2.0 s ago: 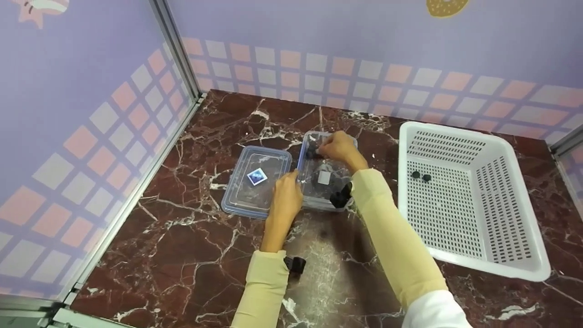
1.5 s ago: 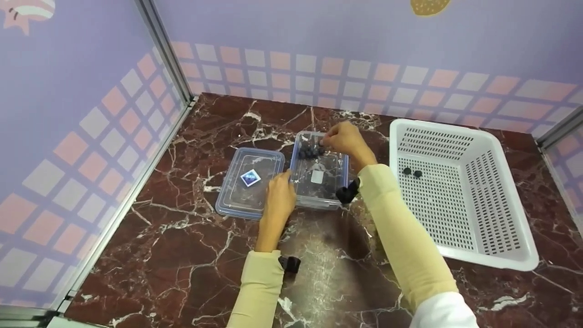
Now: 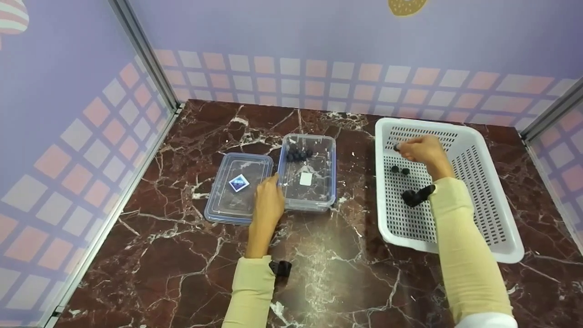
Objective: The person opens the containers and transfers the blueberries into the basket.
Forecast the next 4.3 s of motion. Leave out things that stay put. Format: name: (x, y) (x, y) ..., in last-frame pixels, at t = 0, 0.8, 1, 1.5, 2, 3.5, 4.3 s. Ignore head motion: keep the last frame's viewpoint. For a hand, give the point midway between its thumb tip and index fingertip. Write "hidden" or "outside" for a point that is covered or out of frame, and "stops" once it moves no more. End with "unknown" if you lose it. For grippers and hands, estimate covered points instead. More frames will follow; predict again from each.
dark blueberry: (396, 148) (399, 180) stops
right hand: (396, 143) (397, 176) (398, 176) (400, 159) (389, 136) (310, 143) (308, 145)

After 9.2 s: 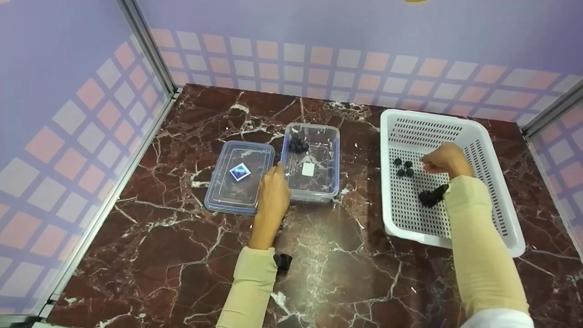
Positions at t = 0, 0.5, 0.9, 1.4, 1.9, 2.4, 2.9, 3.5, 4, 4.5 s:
right hand: (418, 160) (407, 135) (382, 119) (342, 123) (324, 131) (312, 140) (307, 142) (305, 142) (301, 140) (306, 136)

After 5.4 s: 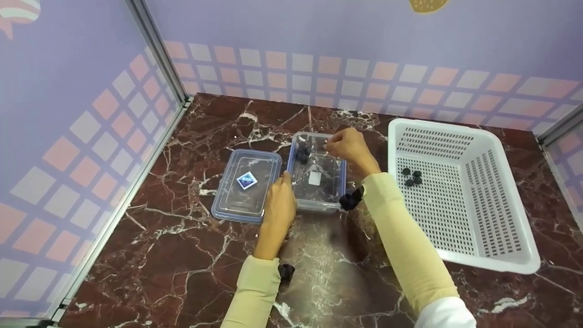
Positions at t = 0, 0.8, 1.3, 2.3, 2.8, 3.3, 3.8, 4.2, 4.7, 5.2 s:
dark blueberry: (325, 147) (364, 142) (401, 144) (421, 190) stops
right hand: (322, 143) (361, 138) (398, 141) (421, 185) (421, 159) (393, 136) (350, 139) (327, 146) (315, 155) (304, 156)

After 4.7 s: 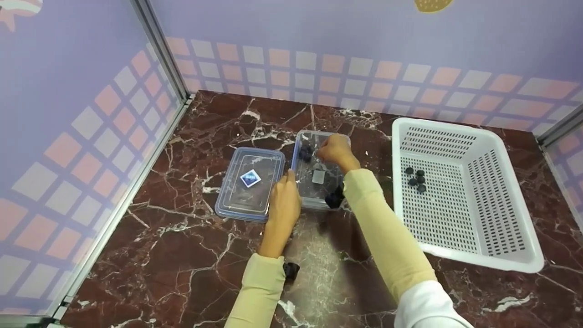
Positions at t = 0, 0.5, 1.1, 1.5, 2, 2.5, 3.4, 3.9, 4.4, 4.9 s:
dark blueberry: hidden hidden (309, 157) (313, 150) (321, 143) (336, 135) (383, 131) (413, 138) (432, 171) (431, 181)
right hand: (319, 154) (307, 154) (309, 155) (316, 148) (320, 140) (334, 132) (379, 128) (411, 135) (435, 171) (433, 178)

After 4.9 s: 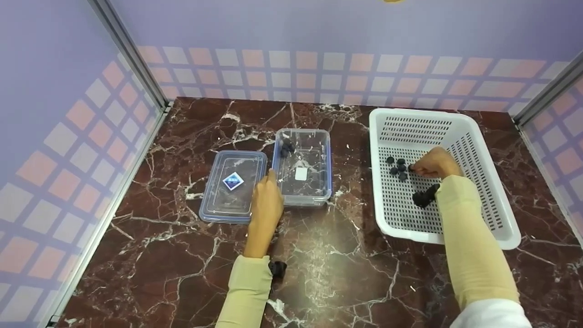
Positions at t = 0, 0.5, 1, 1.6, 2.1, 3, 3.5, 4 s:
dark blueberry: hidden hidden hidden hidden hidden (283, 157) (286, 153) (307, 135)
right hand: (412, 166) (410, 138) (367, 119) (307, 128) (291, 143) (283, 155) (286, 151) (305, 133)

